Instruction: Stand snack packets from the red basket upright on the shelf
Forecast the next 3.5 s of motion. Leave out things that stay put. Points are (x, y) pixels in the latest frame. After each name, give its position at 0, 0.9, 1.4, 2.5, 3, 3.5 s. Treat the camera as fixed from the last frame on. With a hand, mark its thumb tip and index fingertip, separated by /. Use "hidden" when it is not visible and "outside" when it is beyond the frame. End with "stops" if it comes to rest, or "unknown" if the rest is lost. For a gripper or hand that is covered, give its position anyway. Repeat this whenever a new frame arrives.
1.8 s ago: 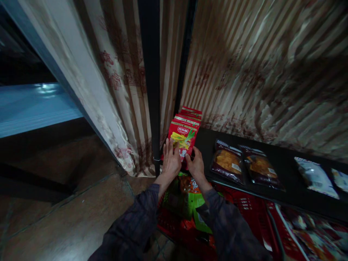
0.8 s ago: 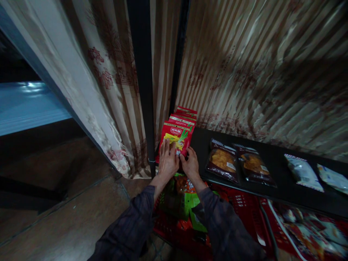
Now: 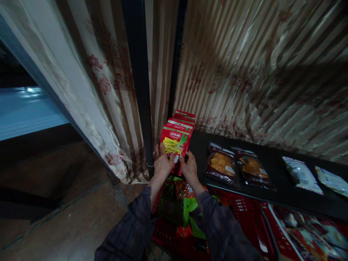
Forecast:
left hand: (171, 153)/(163, 141) (170, 152)/(164, 141) (169, 134)/(164, 131) (168, 130)/(165, 129) stops
right hand: (181, 156)/(183, 153) (182, 147)/(185, 142) (184, 139)/(187, 136) (188, 131)/(191, 132) unknown

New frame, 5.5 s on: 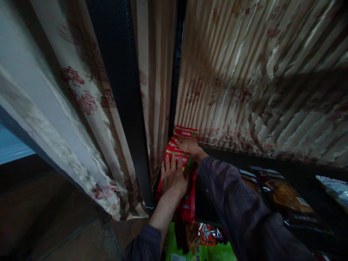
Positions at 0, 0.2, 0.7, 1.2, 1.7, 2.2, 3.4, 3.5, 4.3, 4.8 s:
red snack packet with yellow sticks: (179, 181) (180, 182) (179, 181) (180, 176) (177, 172) stops
red snack packet with yellow sticks: (175, 149) (175, 148) (178, 148) (183, 146) stops
left hand: (188, 169)/(180, 157) (187, 170)/(180, 158) (182, 169)/(176, 156) (182, 164)/(175, 155) (182, 181)/(174, 166) (180, 188)/(170, 172) (183, 186)/(174, 171) (183, 185)/(174, 171) (181, 185)/(171, 170) (185, 188)/(177, 171)
right hand: (175, 140)/(175, 139) (177, 139)/(177, 135) (185, 154)/(185, 146) (189, 165)/(191, 153) (193, 178)/(196, 163) (193, 195)/(196, 176) (204, 165)/(199, 161) (202, 164)/(194, 161) (195, 172)/(190, 164) (197, 179)/(194, 168)

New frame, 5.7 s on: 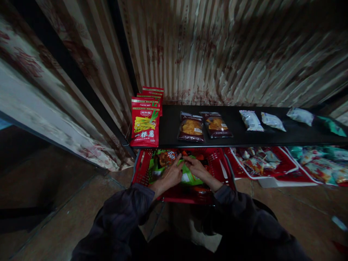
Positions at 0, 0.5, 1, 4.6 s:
green snack packet: (170, 176) (168, 178) hidden (160, 165)
green snack packet: (189, 175) (186, 172) (185, 170) (180, 172)
left hand: (178, 171)/(184, 162) (174, 168)/(175, 157) unknown

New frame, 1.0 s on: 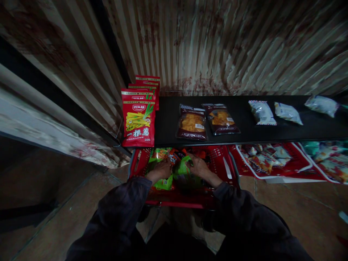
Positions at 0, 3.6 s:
right hand: (186, 162)/(183, 154) (181, 166)/(183, 162)

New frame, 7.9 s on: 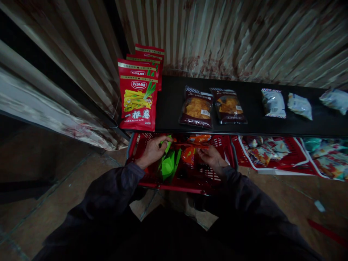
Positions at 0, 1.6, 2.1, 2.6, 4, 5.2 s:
green snack packet: (166, 144) (165, 147) (168, 150) (170, 150) (172, 146) (160, 139)
green snack packet: (171, 165) (171, 165) (184, 167) (183, 167) hidden hidden
orange snack packet: (189, 156) hidden hidden (211, 162) (193, 159) hidden
left hand: (166, 143)/(172, 142) (168, 162)/(175, 155) (174, 164)/(182, 157) (176, 163)/(183, 156) (169, 156)/(170, 156) unknown

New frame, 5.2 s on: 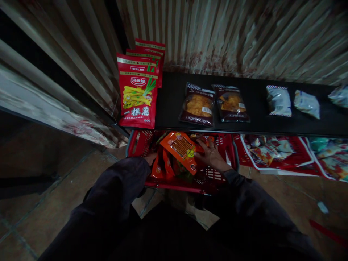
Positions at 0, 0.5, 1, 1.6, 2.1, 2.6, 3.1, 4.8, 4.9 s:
orange snack packet: hidden (187, 150) (181, 148) (198, 148) (200, 144) (200, 144) (200, 144) hidden (198, 146)
dark clear-window snack packet: hidden (171, 162) (175, 160) (181, 151) (181, 150) (181, 151) (183, 151) (181, 156) (182, 155)

